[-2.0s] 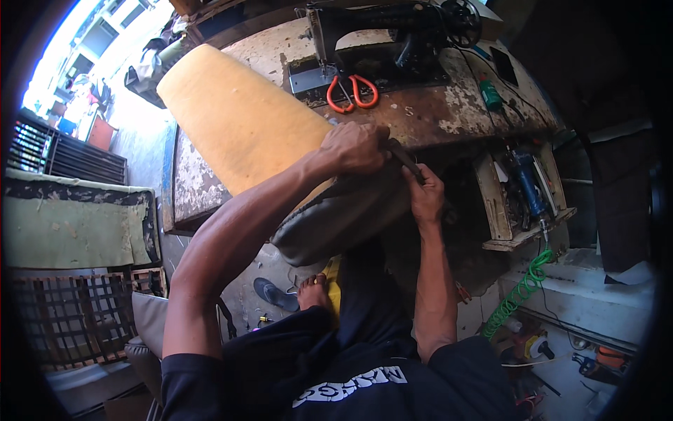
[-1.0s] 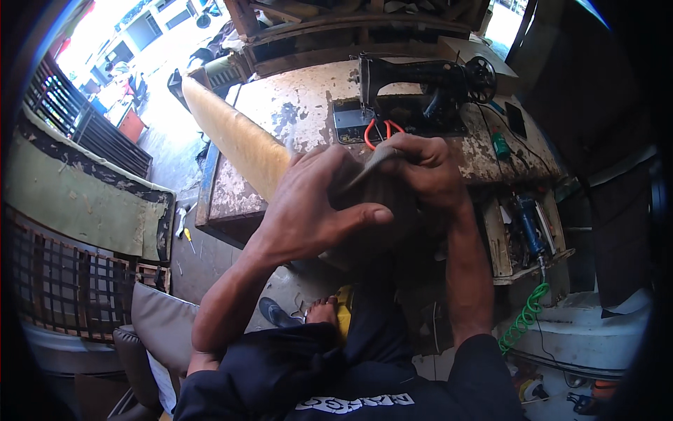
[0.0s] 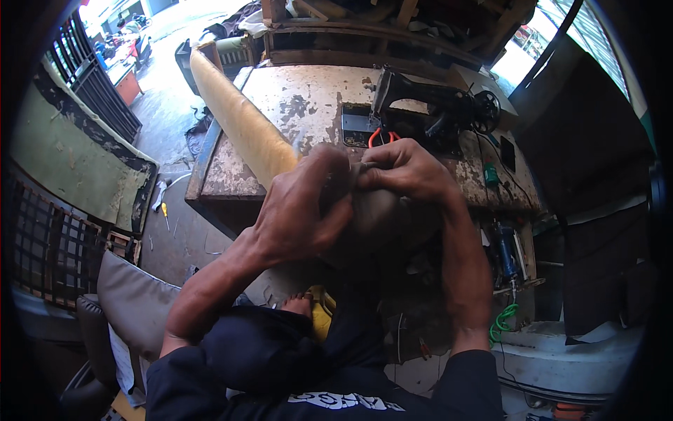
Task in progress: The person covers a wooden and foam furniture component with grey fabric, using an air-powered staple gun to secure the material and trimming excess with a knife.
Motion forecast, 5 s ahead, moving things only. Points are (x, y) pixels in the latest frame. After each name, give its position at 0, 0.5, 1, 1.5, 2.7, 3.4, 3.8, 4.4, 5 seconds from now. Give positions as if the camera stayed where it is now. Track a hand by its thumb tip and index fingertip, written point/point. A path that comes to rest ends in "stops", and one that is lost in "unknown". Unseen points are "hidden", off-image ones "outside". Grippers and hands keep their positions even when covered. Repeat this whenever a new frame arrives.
foam-padded wooden panel: (263, 145) (244, 162) (242, 166) (252, 151) (240, 148) (218, 134) (217, 163) (221, 192) (235, 170)
grey fabric cover: (373, 216) (372, 208) (367, 195) (382, 154) (356, 184) (323, 195) (327, 229) (345, 222) (309, 264)
left hand: (343, 198)/(344, 177) (358, 251)/(355, 203) (368, 244)/(349, 208) (371, 187)/(348, 157) (350, 213)/(341, 197) (298, 180)/(292, 170) (293, 223)/(299, 205) (340, 263)/(333, 222) (351, 222)/(331, 202)
right hand: (357, 180)/(351, 180) (347, 176)/(350, 176) (306, 142)/(350, 147) (381, 214)/(380, 182) (379, 209)/(370, 180) (322, 193)/(323, 180) (308, 207)/(317, 207) (333, 212)/(345, 208) (331, 206)/(318, 210)

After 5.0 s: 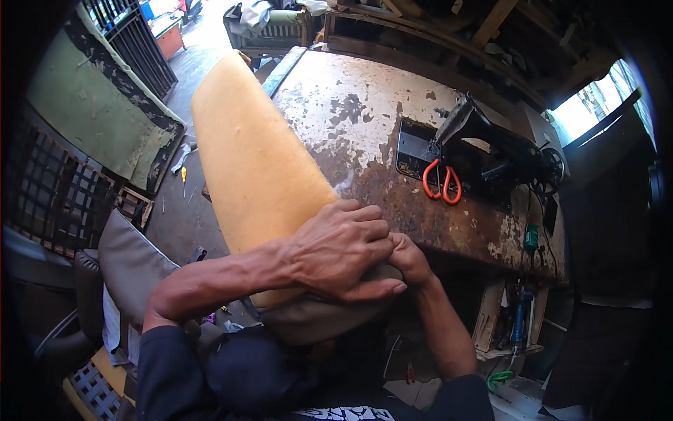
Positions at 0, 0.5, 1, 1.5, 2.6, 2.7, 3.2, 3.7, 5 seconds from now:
foam-padded wooden panel: (265, 184) (308, 250) (326, 201) (326, 200) (320, 207) (317, 207) (309, 174) (278, 175) (296, 217)
grey fabric cover: (331, 314) (477, 354) (453, 290) (444, 272) (384, 235) (383, 233) (389, 256) (465, 168) (458, 198)
blue pneumatic staple gun: (519, 316) (519, 316) (519, 316) (519, 316) (519, 316) (519, 316) (519, 316) (519, 316) (455, 314)
green coiled air hose: (498, 380) (498, 380) (498, 380) (498, 380) (498, 380) (498, 380) (498, 380) (498, 380) (407, 405)
left hand: (391, 286)/(373, 253) (479, 378)/(456, 337) (435, 317)/(432, 281) (424, 325)/(435, 284) (460, 173)/(417, 169) (449, 187)/(410, 183) (445, 196)/(405, 187) (486, 197)/(460, 176) (392, 269)/(397, 256)
right hand: (369, 249)/(353, 249) (464, 299)/(457, 301) (429, 258)/(445, 261) (404, 218)/(427, 205) (425, 310)/(436, 277) (404, 331)/(414, 276) (348, 307)/(413, 275) (410, 248)/(461, 196) (441, 326)/(451, 316)

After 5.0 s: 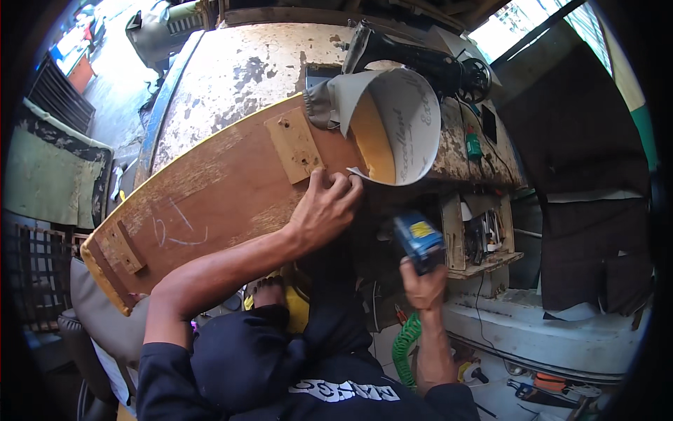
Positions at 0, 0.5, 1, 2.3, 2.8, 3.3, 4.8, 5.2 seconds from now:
foam-padded wooden panel: (231, 187) (225, 186) (223, 189) (218, 183) (245, 208) (196, 261) (249, 350) (255, 336)
grey fabric cover: (389, 124) (381, 107) (380, 107) (385, 112) (358, 129) (306, 55) (306, 273) (302, 257)
blue pneumatic staple gun: (420, 240) (390, 216) (392, 199) (487, 239) stops
green coiled air hose: (404, 347) (392, 347) (389, 340) (470, 337) stops
left hand: (341, 212)/(343, 198) (347, 196)/(356, 186) (348, 194)/(354, 182) (346, 171)/(341, 162) (273, 134)/(244, 113) (219, 106)/(224, 127) (274, 281)/(284, 271) (255, 260)/(264, 249)
right hand: (410, 257)/(418, 244) (382, 244)/(394, 225) (383, 224)/(392, 205) (426, 211)/(437, 196) (363, 186)/(375, 165) (375, 219)/(387, 169) (313, 258)/(318, 249) (309, 286)/(314, 279)

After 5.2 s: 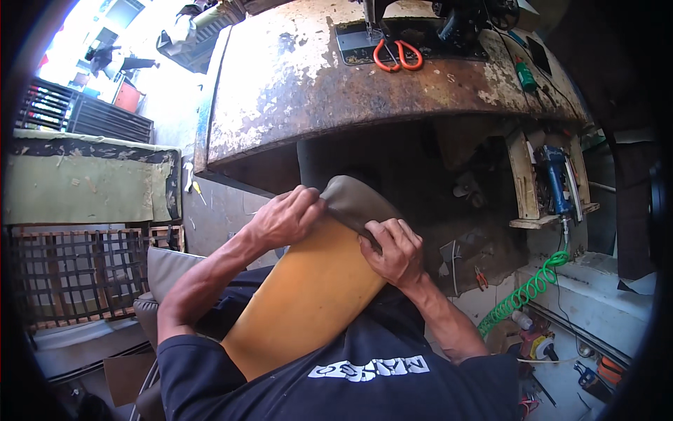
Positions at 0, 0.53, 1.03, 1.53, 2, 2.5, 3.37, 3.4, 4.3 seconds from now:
foam-padded wooden panel: (310, 289) (301, 286) (292, 299) (302, 286) (310, 289) (303, 282) (320, 279) (323, 279) (344, 287)
grey fabric cover: (357, 205) (337, 200) (343, 202) (339, 205) (364, 197) (372, 223) (370, 205) (374, 207) (341, 184)
left hand: (311, 213)/(318, 200) (295, 211)/(295, 205) (287, 208)/(277, 197) (298, 214)/(276, 202) (315, 225)/(307, 204) (320, 233)/(322, 216) (343, 216)/(335, 209) (345, 217)/(336, 208) (358, 289)/(374, 230)
right hand: (367, 235)/(371, 227) (366, 232)/(369, 210) (300, 261)/(313, 202) (345, 243)/(366, 204) (304, 226)/(301, 193) (296, 199)/(316, 196) (367, 242)/(387, 199) (373, 247)/(397, 205) (360, 233)/(380, 191)

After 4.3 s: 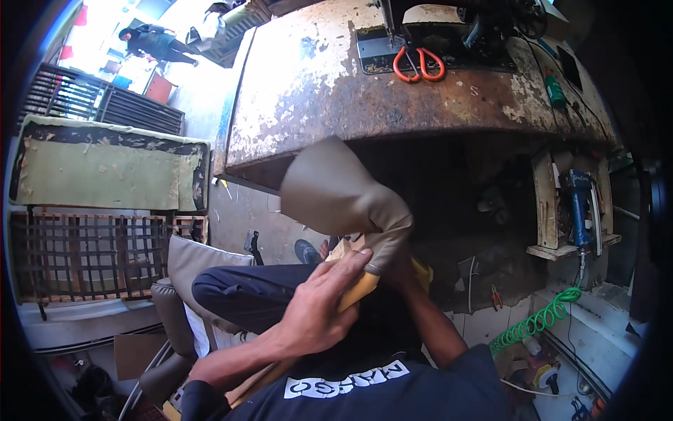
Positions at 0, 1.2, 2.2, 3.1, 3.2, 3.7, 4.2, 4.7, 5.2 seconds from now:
foam-padded wooden panel: (342, 302) (322, 330) (340, 319) (327, 338) (327, 339) (344, 311) (337, 307) (340, 307) (303, 313)
grey fabric cover: (347, 200) (374, 205) (367, 200) (365, 190) (366, 190) (368, 196) (351, 189) (355, 196) (386, 199)
left hand: (352, 308)/(370, 253) (392, 247)/(385, 243) (378, 248)/(372, 245) (394, 233)/(390, 228) (389, 234)/(380, 229) (374, 231)/(359, 239) (357, 237)/(343, 250) (367, 244)/(362, 257) (403, 270)/(396, 265)
right hand: (367, 248)/(391, 206) (419, 239)/(426, 233) (426, 233)/(415, 211) (411, 225)/(410, 214) (410, 221)/(410, 214) (412, 208)/(411, 209) (392, 200)/(395, 183) (373, 220)/(387, 164) (423, 264)/(433, 223)

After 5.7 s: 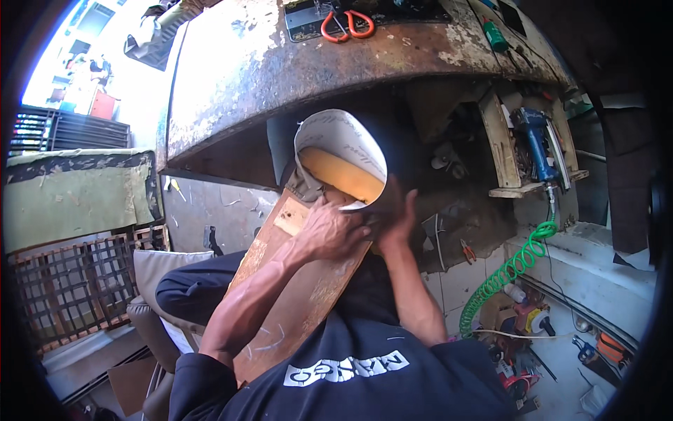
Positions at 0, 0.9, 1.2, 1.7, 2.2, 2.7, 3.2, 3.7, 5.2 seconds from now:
foam-padded wooden panel: (300, 289) (288, 275) (283, 275) (277, 268) (279, 273) (275, 274) (269, 275) (271, 273) (280, 274)
blue pneumatic staple gun: (537, 145) (537, 145) (537, 145) (539, 129) (395, 229) (384, 209) (387, 213) (378, 207) (541, 120)
green coiled air hose: (507, 274) (507, 274) (507, 274) (497, 286) (441, 317) (437, 300) (437, 295) (440, 294) (495, 286)
left hand: (365, 231)/(355, 223) (344, 208)/(342, 200) (340, 212)/(337, 199) (343, 209)/(337, 199) (347, 209)/(342, 203) (346, 203)/(339, 200) (344, 204)/(339, 196) (344, 204)/(337, 198) (275, 176)/(276, 171)
right hand: (409, 190)/(384, 174) (369, 204)/(376, 182) (394, 194)/(410, 170) (539, 146)/(553, 131) (394, 248)/(403, 235) (385, 223)/(395, 218) (387, 226)/(393, 219) (383, 225)/(392, 221) (537, 132)/(546, 138)

